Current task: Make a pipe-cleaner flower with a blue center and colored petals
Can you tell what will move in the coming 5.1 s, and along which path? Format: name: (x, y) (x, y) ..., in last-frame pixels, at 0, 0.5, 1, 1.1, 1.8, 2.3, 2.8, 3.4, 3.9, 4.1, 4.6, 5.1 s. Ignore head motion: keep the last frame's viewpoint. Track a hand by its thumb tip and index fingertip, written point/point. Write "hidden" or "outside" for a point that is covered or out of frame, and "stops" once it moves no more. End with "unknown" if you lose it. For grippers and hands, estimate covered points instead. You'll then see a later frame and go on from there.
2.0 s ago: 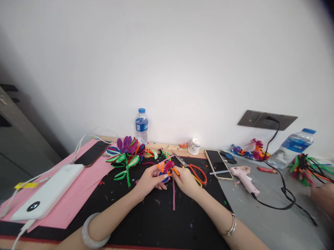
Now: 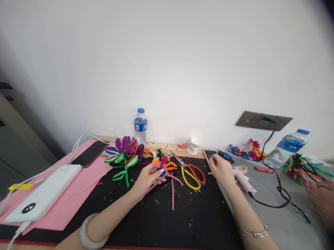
pink hot glue gun: (243, 178) (241, 175) (242, 173) (242, 173) (214, 166) (192, 176) (192, 176) (192, 176) (191, 177) (191, 176) (200, 169) (227, 160)
right hand: (211, 159)/(211, 163) (237, 174)/(247, 175) unknown

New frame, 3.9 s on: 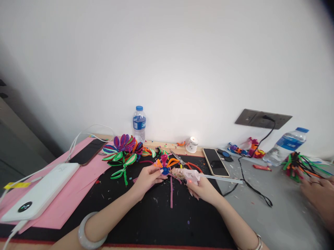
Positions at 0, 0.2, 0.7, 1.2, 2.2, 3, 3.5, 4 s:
pipe-cleaner flower with blue center: (165, 165) (165, 165) (165, 164) (163, 164) (160, 159) (155, 156) stops
pink hot glue gun: (189, 175) (189, 174) (199, 167) (226, 158) (239, 172) (240, 175) stops
green striped pipe-cleaner petal: hidden hidden hidden hidden hidden (167, 152) (169, 152) (175, 149)
left hand: (164, 170)/(164, 169) (165, 170)/(165, 170) (163, 169)/(163, 169) (162, 169)/(162, 170) (159, 164)/(158, 166) (155, 161)/(154, 161) stops
right hand: (187, 182)/(183, 185) (187, 182)/(184, 186) (193, 173)/(196, 183) (223, 162)/(224, 162) (238, 167)/(247, 167) (168, 154)/(168, 153) (170, 157)/(168, 155) (176, 151)/(173, 145)

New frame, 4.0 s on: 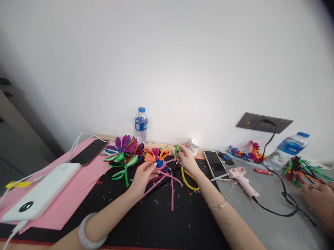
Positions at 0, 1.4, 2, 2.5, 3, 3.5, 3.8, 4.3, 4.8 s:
pipe-cleaner flower with blue center: (158, 158) (163, 165) (165, 168) (166, 168) (165, 167) (166, 169) stops
green striped pipe-cleaner petal: (177, 151) (177, 169) (176, 171) stops
left hand: (157, 164)/(156, 164) (162, 169)/(162, 170) (164, 171)/(164, 172) (166, 173)/(165, 173) (165, 171)/(164, 171) (165, 172)/(166, 172) (167, 174)/(166, 172) (170, 176)/(167, 174) (170, 175)/(166, 173)
right hand: (178, 153)/(174, 147) (178, 169)/(177, 168) (177, 171)/(181, 170) (177, 171)/(180, 170) (176, 170)/(178, 175) (177, 172)/(178, 177) (176, 173)/(175, 175) stops

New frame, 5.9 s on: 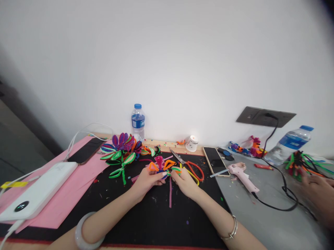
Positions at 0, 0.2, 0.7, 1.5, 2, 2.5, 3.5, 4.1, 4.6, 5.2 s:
right hand: (172, 170)/(176, 179) (172, 171)/(175, 179) (172, 171)/(173, 180) (174, 168)/(175, 178) (175, 168)/(175, 177) (176, 167)/(176, 176) (209, 162)/(215, 167) (197, 157)/(198, 161) (195, 158)/(192, 150) (197, 153)/(194, 152)

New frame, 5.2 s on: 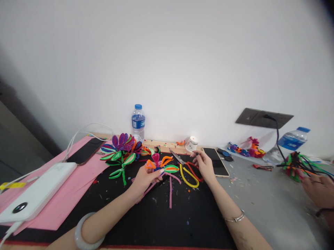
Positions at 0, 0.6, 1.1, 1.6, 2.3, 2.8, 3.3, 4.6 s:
right hand: (197, 154)/(194, 152) (192, 158)/(196, 161) (191, 159)/(195, 157) (193, 159)/(193, 155) (197, 154)/(193, 153) (196, 155)/(195, 153) (199, 154)/(199, 152) (184, 168)/(182, 168)

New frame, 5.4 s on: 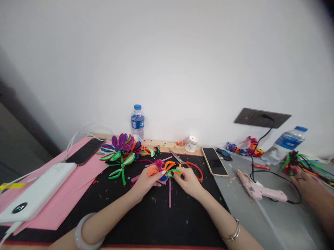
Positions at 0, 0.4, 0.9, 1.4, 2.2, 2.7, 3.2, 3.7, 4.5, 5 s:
pink hot glue gun: (256, 190) (256, 190) (256, 190) (256, 190) (253, 188) (246, 176) (219, 174) (187, 172) stops
green striped pipe-cleaner petal: (174, 172) (175, 172) (175, 172) (172, 169) (172, 169) (172, 168) (170, 164) (170, 160) stops
left hand: (167, 171)/(165, 173) (167, 171)/(165, 172) (166, 172)/(165, 169) (164, 168)/(162, 170) (164, 168)/(163, 173) (163, 168)/(160, 174) (161, 166)/(159, 167) (163, 169)/(160, 167) stops
right hand: (174, 174)/(178, 180) (174, 174)/(179, 180) (174, 175)/(180, 181) (186, 175)/(186, 177) (264, 195)/(256, 184) (250, 185)/(245, 175) unknown

